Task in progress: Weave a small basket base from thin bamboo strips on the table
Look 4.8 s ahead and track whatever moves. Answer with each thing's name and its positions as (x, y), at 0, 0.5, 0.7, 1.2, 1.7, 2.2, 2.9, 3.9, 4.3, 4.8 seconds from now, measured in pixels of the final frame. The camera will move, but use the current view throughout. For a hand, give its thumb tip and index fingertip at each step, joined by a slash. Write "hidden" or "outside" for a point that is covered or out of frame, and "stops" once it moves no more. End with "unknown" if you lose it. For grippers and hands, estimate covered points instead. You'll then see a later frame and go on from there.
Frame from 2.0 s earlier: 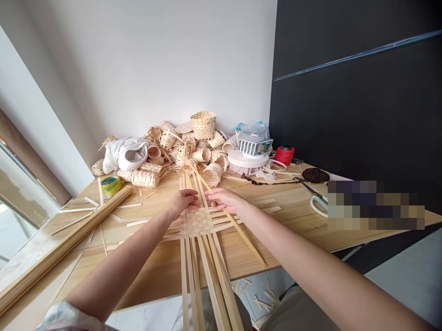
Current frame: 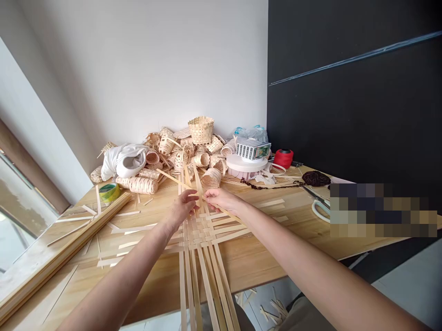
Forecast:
woven bamboo basket base: (198, 230) (198, 233) (198, 233) (196, 230) (197, 238) (193, 235) (199, 239) stops
thin bamboo strip: (213, 203) (208, 204) (205, 205) (212, 201) (197, 201) (194, 199) (191, 196) (205, 197) (204, 198) (209, 204)
left hand: (194, 204)/(197, 193) (182, 203)/(184, 200) (172, 214)/(175, 211) (181, 201)/(180, 199) (191, 199)/(193, 201) (188, 200)/(188, 199) (190, 196)/(194, 196) (197, 198)/(198, 192) (195, 199)/(197, 195) (192, 196)/(193, 193)
right hand: (203, 201)/(205, 200) (205, 207)/(206, 204) (206, 208)/(207, 205) (203, 203)/(205, 200) (207, 203)/(207, 198) (255, 204)/(246, 200) (201, 199)/(205, 193) (198, 201)/(199, 194) (195, 196)/(198, 195) (196, 197)/(194, 191)

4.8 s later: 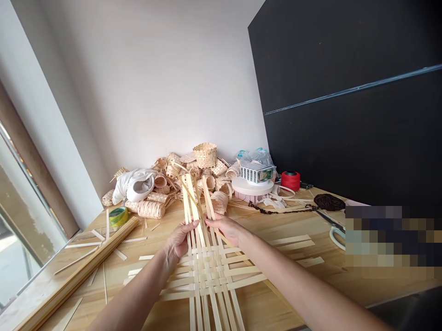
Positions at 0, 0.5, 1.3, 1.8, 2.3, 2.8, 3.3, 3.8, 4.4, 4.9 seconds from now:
thin bamboo strip: (217, 231) (218, 231) (216, 233) (208, 223) (205, 226) (215, 226) (206, 227) (203, 229) stops
right hand: (203, 223)/(201, 217) (204, 221)/(202, 217) (205, 230)/(209, 228) (215, 226)/(217, 234) (208, 225)/(220, 233) (199, 222)/(195, 221) (194, 221)/(196, 225) (196, 223)/(199, 228) (194, 224)/(198, 230) (196, 227)/(196, 231)

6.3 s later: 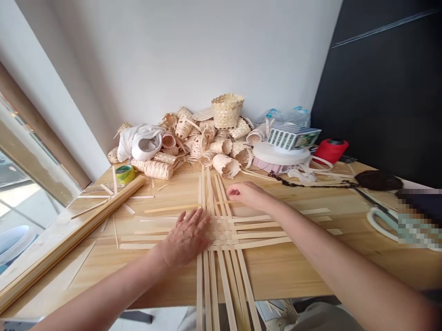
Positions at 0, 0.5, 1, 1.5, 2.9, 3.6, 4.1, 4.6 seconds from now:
left hand: (209, 240)/(209, 218) (217, 236)/(209, 206) (216, 231)/(208, 202) (216, 230)/(210, 203) (210, 217)/(207, 202) (213, 220)/(211, 205) (214, 223)/(208, 206) (214, 222)/(207, 205)
right hand: (230, 199)/(226, 199) (230, 204)/(227, 205) (234, 205)/(231, 206) (234, 204)/(231, 205) (245, 199)/(238, 202) (236, 201)/(232, 204) (235, 203)/(230, 206) (231, 202)/(228, 205)

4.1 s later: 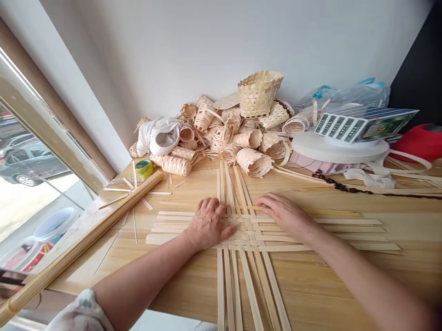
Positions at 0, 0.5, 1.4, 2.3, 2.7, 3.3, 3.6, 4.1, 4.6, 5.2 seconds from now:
left hand: (236, 228)/(228, 208) (235, 227)/(228, 207) (238, 229)/(229, 210) (238, 229)/(229, 211) (238, 230)/(228, 212) (237, 230)/(229, 211) (238, 230)/(229, 212) (237, 230)/(228, 212) (236, 228)/(228, 211) (245, 233)/(230, 212)
right hand: (263, 207)/(256, 210) (258, 206)/(253, 209) (256, 209)/(256, 214) (252, 211)/(253, 215) (253, 210)/(253, 215) (253, 210)/(254, 215) (253, 210)/(254, 215) (253, 210)/(252, 215) (252, 210)/(249, 212) (240, 209)/(237, 212)

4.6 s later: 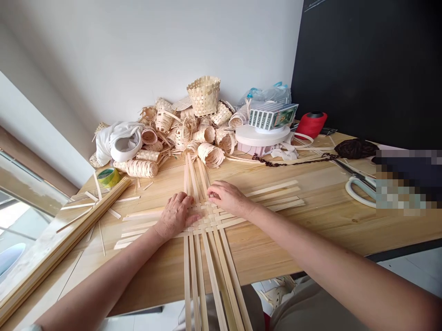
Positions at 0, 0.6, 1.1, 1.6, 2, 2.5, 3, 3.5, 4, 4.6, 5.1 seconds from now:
woven bamboo basket base: (202, 218) (202, 218) (202, 218) (202, 218) (202, 218) (202, 218) (202, 218) (202, 218) (203, 218) (194, 211) (194, 210)
thin bamboo strip: (204, 201) (204, 202) (205, 203) (204, 203) (204, 203) (203, 203) (203, 203) (202, 204) (201, 203) (189, 192) (187, 187)
left hand: (200, 215)/(193, 203) (208, 218)/(195, 203) (208, 217)/(196, 204) (205, 215)/(195, 204) (207, 215)/(195, 203) (209, 217)/(195, 203) (210, 218)/(196, 203) (201, 209)/(194, 200) (183, 242)/(184, 206) (169, 241)/(163, 200) (170, 246)/(158, 200)
right hand: (211, 197)/(209, 199) (202, 199)/(201, 201) (202, 198)/(200, 200) (216, 195)/(215, 200) (216, 194)/(216, 200) (217, 196)/(215, 201) (217, 196)/(214, 200) (215, 196)/(213, 199) (237, 221)/(227, 205) (235, 251)/(228, 241) (206, 235)/(209, 230)

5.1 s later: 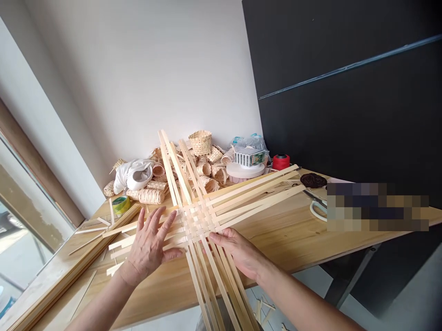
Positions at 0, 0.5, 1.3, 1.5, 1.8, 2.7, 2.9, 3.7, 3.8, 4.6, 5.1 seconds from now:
woven bamboo basket base: (200, 220) (205, 208) (185, 191) (187, 234) (188, 247) (178, 257) (179, 261) (189, 241) (190, 235) (201, 232) (203, 233)
thin bamboo strip: (195, 203) (198, 192) hidden hidden hidden hidden hidden hidden hidden hidden hidden
left hand: (181, 251)/(175, 212) (171, 234)/(165, 203) unknown
right hand: (208, 233)/(210, 236) (217, 218)/(215, 219) (210, 200)/(198, 199) (200, 245)/(194, 235) (201, 265)/(197, 261) (218, 282)/(206, 270) (220, 295)/(206, 282) (217, 273)/(210, 273) (212, 263)/(211, 268) (206, 210)/(207, 210) (217, 215)/(216, 220)

